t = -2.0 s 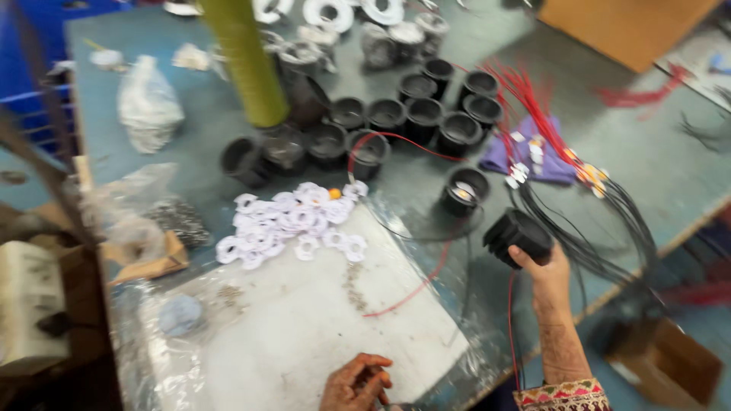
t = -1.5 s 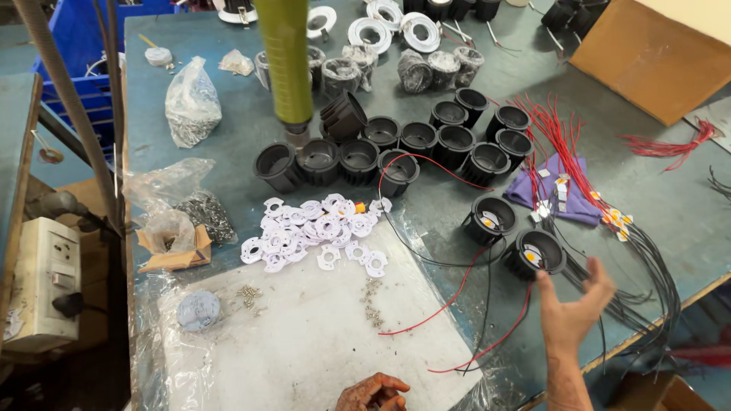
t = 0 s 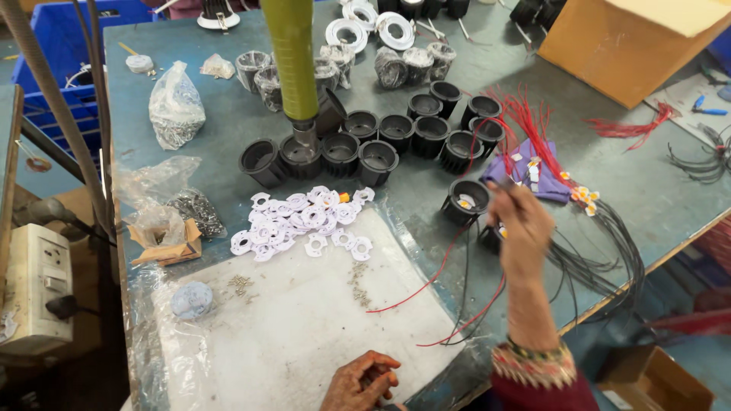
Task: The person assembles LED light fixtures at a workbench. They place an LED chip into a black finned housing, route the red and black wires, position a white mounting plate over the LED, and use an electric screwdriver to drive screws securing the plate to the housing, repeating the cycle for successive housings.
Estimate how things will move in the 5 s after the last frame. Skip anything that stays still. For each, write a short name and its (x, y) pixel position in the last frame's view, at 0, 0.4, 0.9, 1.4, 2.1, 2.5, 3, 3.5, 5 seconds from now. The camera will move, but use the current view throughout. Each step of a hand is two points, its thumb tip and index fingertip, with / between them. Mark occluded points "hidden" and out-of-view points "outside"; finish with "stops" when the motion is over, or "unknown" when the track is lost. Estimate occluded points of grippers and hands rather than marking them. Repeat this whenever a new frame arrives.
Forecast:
black finned housing: (377, 161) (377, 161) (385, 163) (373, 336) (356, 373) (345, 356) (334, 334) stops
LED chip with red and black wires: (498, 188) outside outside hidden hidden hidden (681, 317) outside outside
white mounting plate: hidden hidden hidden hidden hidden hidden hidden (352, 225) (275, 399)
left hand: (390, 376)/(395, 367) (401, 277)/(398, 258) (396, 170)/(393, 165) (334, 370)/(355, 359) outside/(350, 336) (324, 386)/(369, 330) (367, 266)/(374, 238) (356, 243)/(363, 235) (268, 399)/(274, 379)
right hand: (499, 192)/(492, 191) outside/(711, 331) outside outside/(707, 331) outside/(702, 350) outside/(706, 363) (681, 345)/(661, 339) outside outside

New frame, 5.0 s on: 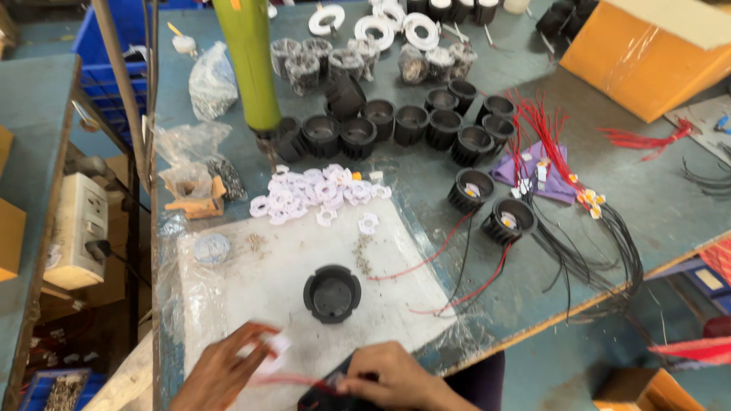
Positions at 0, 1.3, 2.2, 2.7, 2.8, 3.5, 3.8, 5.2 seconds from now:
LED chip with red and black wires: (340, 384) (373, 343) (376, 334) (347, 337) (338, 334) (314, 309) (322, 249) hidden
white mounting plate: (274, 349) (361, 321) (376, 332) (347, 335) (338, 332) (314, 307) (322, 248) (327, 267)
left hand: (267, 348)/(275, 332) (352, 324)/(356, 306) (365, 340)/(371, 317) (337, 342)/(344, 322) (330, 340)/(336, 321) (304, 314)/(310, 296) (317, 251)/(320, 236) (325, 249)/(326, 242)
right hand: (347, 388)/(356, 384) (379, 350)/(387, 347) (379, 336)/(379, 327) (350, 336)/(355, 330) (339, 333)/(344, 327) (321, 311)/(323, 301) (342, 241)/(341, 226) (241, 241)/(237, 240)

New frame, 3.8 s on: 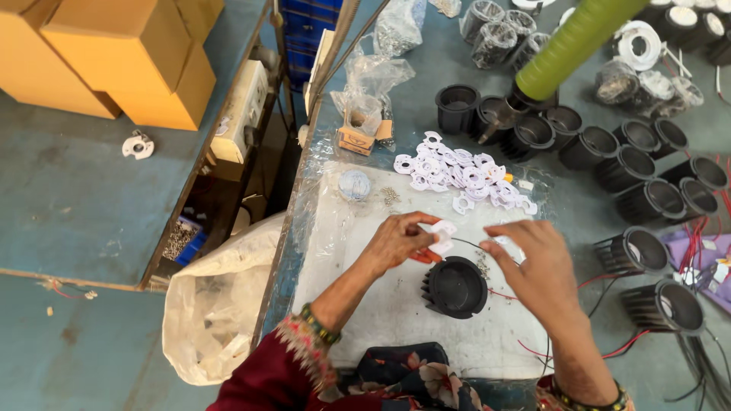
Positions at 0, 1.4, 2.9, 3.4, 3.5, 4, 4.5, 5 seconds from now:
white mounting plate: (441, 236) (430, 253) (434, 240) (435, 240) (436, 240) (434, 240) stops
small white paste applicator stick: hidden (360, 193) (371, 187) (375, 201) (372, 199) (381, 169) (446, 211) (440, 241)
right hand: (482, 247)/(487, 232) (370, 192)/(367, 190) (384, 182)/(378, 180) (387, 192)/(380, 193) (383, 190)/(376, 190) (390, 166)/(386, 163) (462, 211)/(456, 207) (455, 240)/(449, 237)

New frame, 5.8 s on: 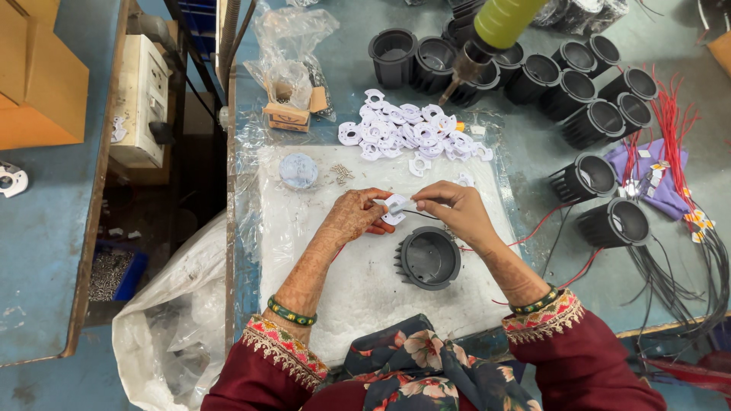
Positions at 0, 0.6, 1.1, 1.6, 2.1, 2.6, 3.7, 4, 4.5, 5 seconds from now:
LED chip with red and black wires: (395, 208) (394, 209) (395, 210) (397, 209) (397, 210) (398, 209) (389, 194) (426, 215) (443, 249) (427, 261)
white mounting plate: (395, 208) (394, 209) (395, 210) (397, 209) (396, 210) (397, 209) (388, 194) (425, 215) (444, 248) (427, 261)
small white paste applicator stick: (407, 204) (405, 206) (407, 203) (410, 207) (410, 208) (407, 170) hidden hidden hidden hidden
left hand: (386, 207)/(396, 196) (387, 208)/(397, 199) (387, 208)/(396, 199) (389, 208)/(397, 198) (387, 208)/(397, 198) (393, 207)/(402, 197) (383, 195)/(392, 177) (407, 219)/(413, 201) (425, 254)/(435, 239) (394, 269)/(423, 262)
right hand: (421, 207)/(415, 199) (423, 211)/(414, 201) (428, 205)/(420, 199) (429, 209)/(421, 202) (431, 211)/(421, 202) (425, 171)/(418, 163) (423, 194)/(418, 180) (456, 226)/(451, 211) (462, 256)/(456, 246) (447, 252)/(437, 251)

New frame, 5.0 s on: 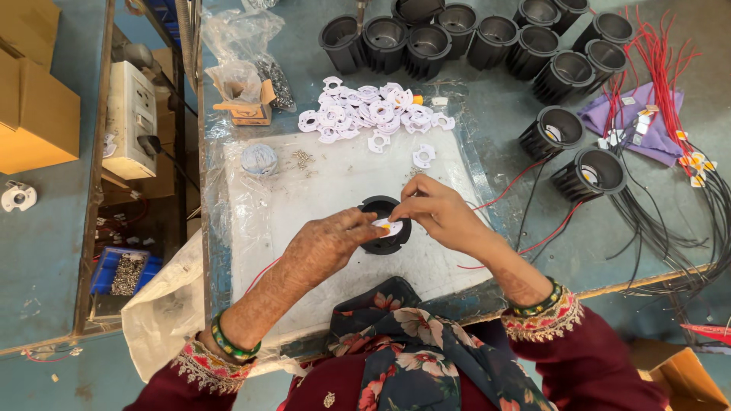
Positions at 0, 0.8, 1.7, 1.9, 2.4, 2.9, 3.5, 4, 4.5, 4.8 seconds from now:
black finned housing: (383, 225) (383, 225) (381, 225) (381, 229) (383, 260) stops
LED chip with red and black wires: (387, 227) (381, 224) (381, 229) (381, 232) (385, 261) (385, 263) (385, 262) stops
white mounting plate: (387, 227) (381, 223) (384, 228) (387, 229) (387, 261) (387, 262) (388, 262) stops
left hand: (358, 239)/(383, 229) (369, 250)/(373, 239) (370, 267)/(374, 241) (371, 265)/(383, 236) (367, 296)/(378, 271) (367, 298)/(376, 273) (365, 296)/(379, 272) (364, 294)/(377, 271) (362, 293)/(377, 271) (370, 291)/(381, 275)
right hand: (408, 217)/(394, 216) (391, 213)/(385, 209) (394, 264)/(371, 191) (382, 261)/(377, 198) (372, 287)/(389, 232) (374, 284)/(389, 230) (437, 260)/(438, 230) (456, 224)/(456, 217) (443, 230)/(448, 226) (441, 219)/(442, 210)

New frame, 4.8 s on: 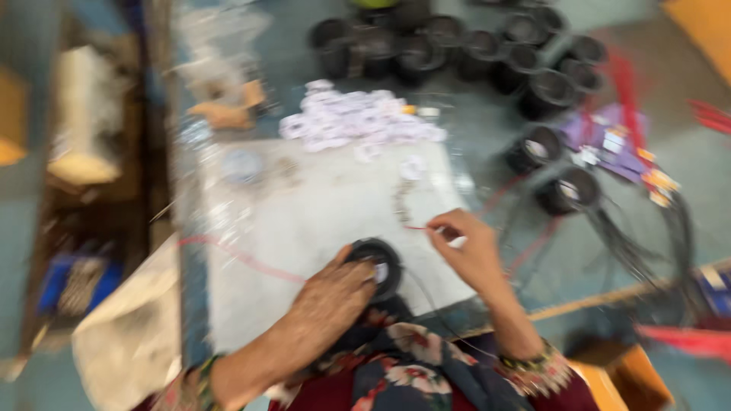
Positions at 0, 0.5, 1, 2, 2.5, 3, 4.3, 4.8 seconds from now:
black finned housing: (372, 269) (378, 264) (383, 259) (368, 269) (365, 270) (367, 270) (374, 264) (376, 264)
green electric screwdriver: (371, 11) outside outside (539, 155) (525, 161) (515, 156) (541, 202) (527, 207)
left hand: (358, 306)/(369, 290) (396, 270)/(400, 251) (372, 308)/(381, 280) (350, 301)/(369, 280) (348, 303)/(369, 280) (353, 302)/(371, 279) (360, 300)/(373, 278) (371, 311)/(376, 281)
right hand: (429, 231)/(431, 222) (272, 287)/(261, 272) (371, 29)/(374, 25) (551, 184)/(507, 142) (535, 190)/(496, 147) (526, 182)/(488, 142) (603, 226)/(517, 182) (562, 237)/(487, 197)

